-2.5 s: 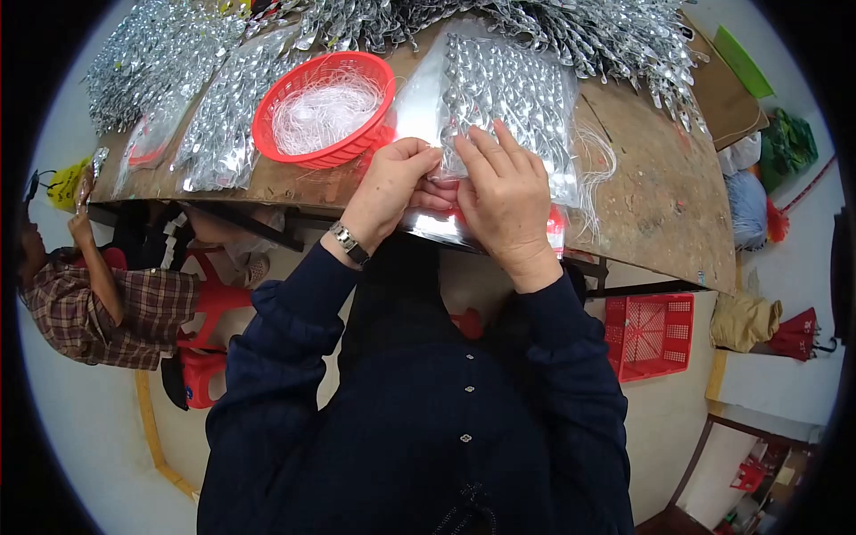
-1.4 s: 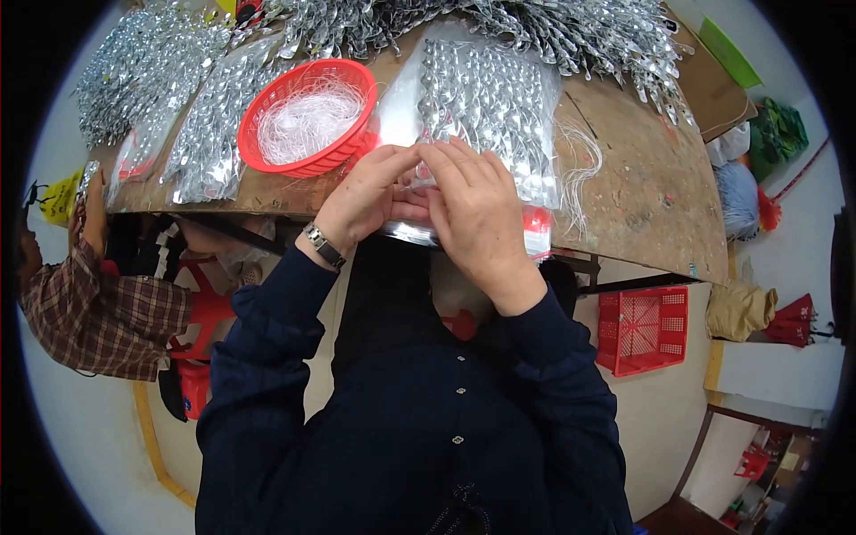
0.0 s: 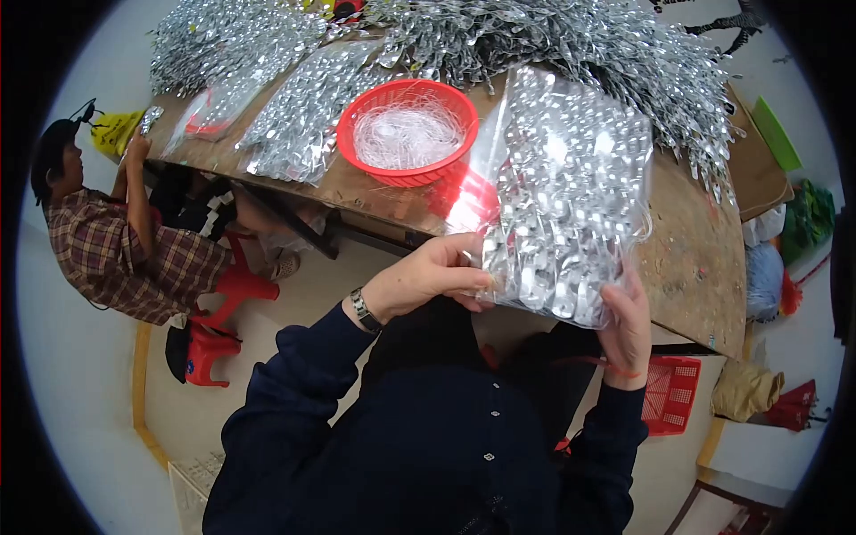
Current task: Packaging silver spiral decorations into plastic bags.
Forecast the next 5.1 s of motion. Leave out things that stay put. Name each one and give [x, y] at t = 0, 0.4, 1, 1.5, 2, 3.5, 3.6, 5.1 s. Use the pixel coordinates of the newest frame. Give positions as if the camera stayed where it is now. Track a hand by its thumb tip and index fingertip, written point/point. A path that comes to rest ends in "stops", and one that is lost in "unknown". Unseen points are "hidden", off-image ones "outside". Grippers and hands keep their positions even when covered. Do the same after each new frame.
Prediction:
clear bag filled with silver spirals: [567, 198] [564, 175] [373, 113] [260, 72] [294, 95] [312, 105] [308, 106] [316, 107]
thin red adhesive backing strip: [578, 361] [578, 361] [578, 361] [578, 361] [578, 361] [578, 361] [578, 361] [426, 137]
left hand: [491, 276]/[497, 267] [512, 275]/[519, 210] [298, 197]/[305, 135] [213, 119]/[221, 108] [248, 115]/[255, 118] [272, 91]/[276, 92] [270, 92]/[275, 92] [276, 97]/[288, 95]
right hand: [604, 286]/[608, 243] [611, 284]/[619, 230] [565, 267]/[557, 204] [546, 276]/[533, 245] [523, 280]/[508, 254] [504, 299]/[490, 278] [499, 300]/[485, 280] [347, 98]/[366, 66]

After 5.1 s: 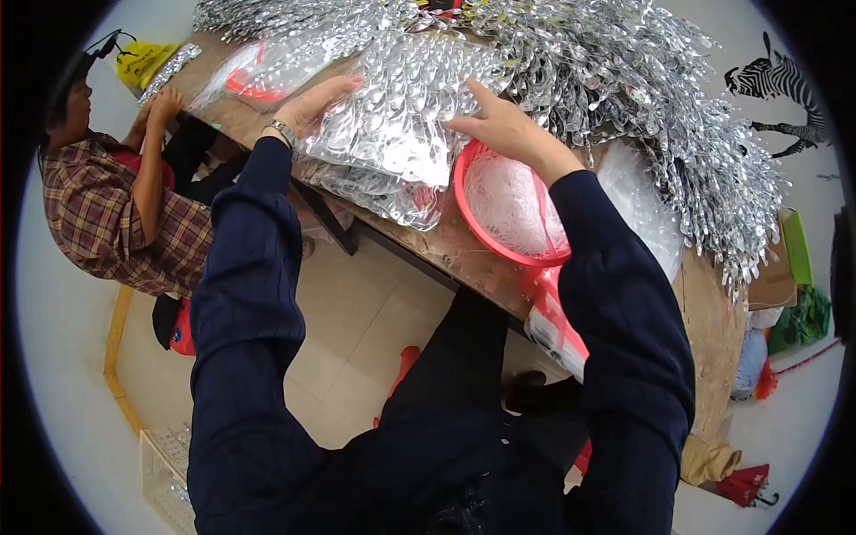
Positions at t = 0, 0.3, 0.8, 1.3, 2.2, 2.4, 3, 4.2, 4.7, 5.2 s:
clear bag filled with silver spirals: [401, 110] [404, 107] [400, 107] [380, 109] [399, 124] [406, 123] [415, 128] [417, 121] stops
round red basket of white strings: [515, 203] [515, 203] [515, 203] [515, 203] [515, 203] [515, 203] [515, 203] [515, 203] [515, 203] [535, 198]
thin red adhesive backing strip: [542, 214] [565, 225] [520, 214] [529, 276] [538, 426] [525, 405] [496, 388] [580, 402] [631, 379] [617, 376]
left hand: [354, 81]/[364, 79] [356, 79]/[366, 79] [351, 81]/[357, 77] [324, 75]/[333, 68] [344, 93]/[357, 89] [355, 90]/[366, 86] [370, 85]/[380, 91] [577, 405]/[605, 380] [550, 330]/[583, 313] [528, 271]/[553, 248]
right hand: [452, 121]/[475, 84] [487, 126]/[496, 101] [428, 86]/[464, 84] [414, 95]/[459, 76] [428, 301]/[460, 220] [438, 273]/[453, 223] [429, 254]/[440, 199] [603, 393]/[596, 384] [662, 394]/[661, 381] [674, 378]/[679, 358]

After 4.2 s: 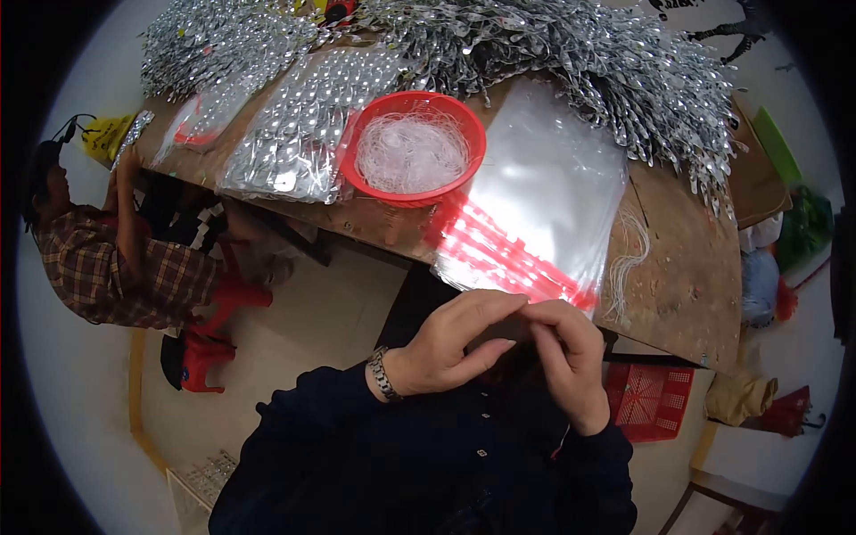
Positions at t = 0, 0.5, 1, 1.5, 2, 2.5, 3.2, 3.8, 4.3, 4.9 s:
round red basket of white strings: [412, 148] [412, 148] [419, 149] [417, 143] [449, 144] [529, 199] [554, 222] [571, 238] [566, 231] [577, 225]
small bunch of white strings: [627, 261] [627, 261] [627, 261] [627, 261] [627, 261] [621, 263] [625, 253] [686, 185] hidden hidden
thin red adhesive backing strip: [519, 341] [583, 307] [563, 306] [516, 296] [539, 318] [539, 318] [539, 318] [539, 318] hidden hidden
left hand: [503, 341]/[522, 304] [445, 263]/[463, 232] [418, 214]/[428, 183] [409, 197]/[415, 188] [427, 216]/[437, 202] [476, 262]/[498, 254] [502, 283]/[521, 274] [519, 295]/[535, 287] [511, 286]/[529, 280] [525, 278]/[540, 271]
right hand: [536, 324]/[522, 313] [622, 314]/[614, 298] [631, 292]/[628, 266] [544, 309]/[533, 294] [630, 288]/[629, 271] [633, 265]/[630, 250] [647, 246]/[647, 249] [713, 198]/[709, 197] [656, 212]/[654, 204] [665, 203]/[660, 205]

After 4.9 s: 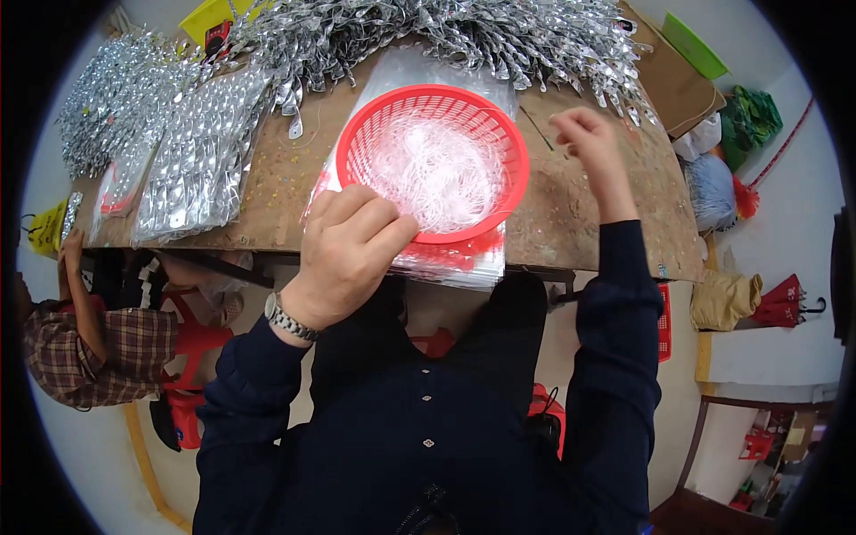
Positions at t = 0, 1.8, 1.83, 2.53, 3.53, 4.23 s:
round red basket of white strings: [432, 163] [560, 159] [559, 160] [552, 161] stops
single white string: hidden [600, 211] [600, 207] hidden [527, 232] [527, 231]
left hand: [397, 236]/[407, 223] [533, 214]/[545, 202] [532, 216]/[543, 203] [489, 230]/[505, 220] [490, 238]/[498, 242] [481, 248]/[482, 248]
right hand: [558, 119]/[555, 123] [600, 222]/[601, 213] [604, 221]/[603, 214] [609, 192]/[597, 170] [502, 276]/[498, 265] [493, 257]/[491, 256]

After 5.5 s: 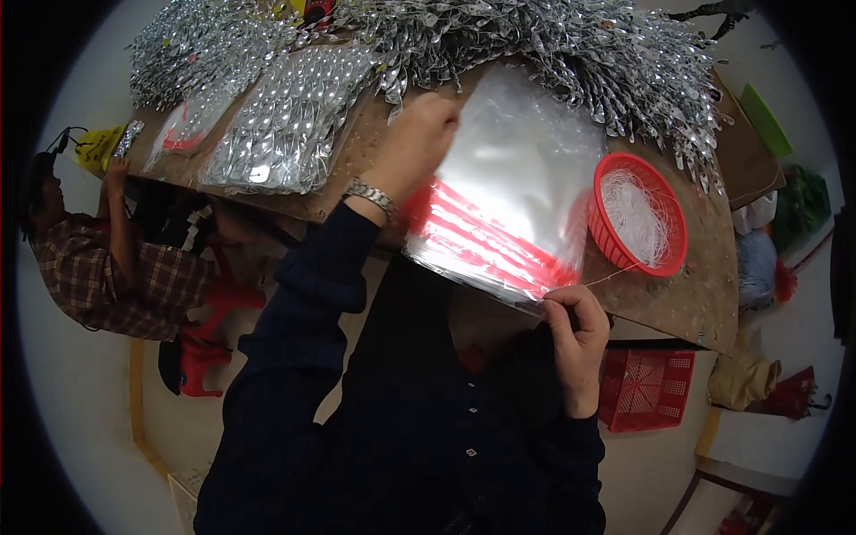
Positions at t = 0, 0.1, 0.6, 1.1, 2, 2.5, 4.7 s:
short curled white string: [455, 123] [491, 136] [569, 159] [701, 147] [598, 171] hidden hidden
silver spiral decoration: [396, 96] [396, 96] [396, 96] [396, 96] [396, 96] [396, 96] [398, 130]
left hand: [452, 122]/[453, 122] [488, 134]/[487, 133] [564, 159]/[560, 159] [697, 152]/[691, 145] [591, 177]/[583, 172] [608, 180]/[604, 171] [413, 171]/[404, 144]

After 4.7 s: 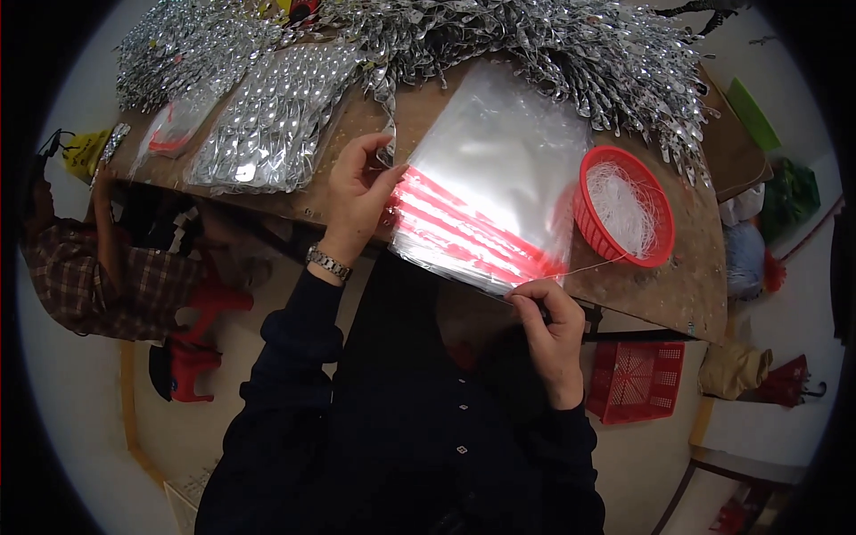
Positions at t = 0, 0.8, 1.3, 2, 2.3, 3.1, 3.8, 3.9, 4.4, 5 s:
single white string: [586, 269] [604, 273] [612, 277] [600, 278] [595, 276] [593, 277] [537, 296] [538, 296] [535, 306] [528, 306]
silver spiral decoration: [388, 127] [432, 90] [563, 212] [520, 285] [518, 276] [526, 289] [527, 303] [528, 303] [526, 316] [520, 317]
left hand: [402, 168]/[393, 141] [422, 93]/[419, 58] [558, 189]/[577, 204] [511, 292]/[529, 286] [501, 279]/[523, 272] [511, 296]/[530, 284] [516, 310]/[533, 296] [516, 313]/[533, 298] [518, 306]/[535, 299] [521, 299]/[523, 306]
right hand: [521, 297]/[518, 295] [551, 290]/[547, 287] [575, 294]/[569, 292] [548, 295]/[544, 298] [541, 302]/[539, 311] [538, 303]/[535, 315] [542, 298]/[539, 305] [543, 299]/[541, 305] [546, 306]/[545, 305] [538, 308]/[539, 306]

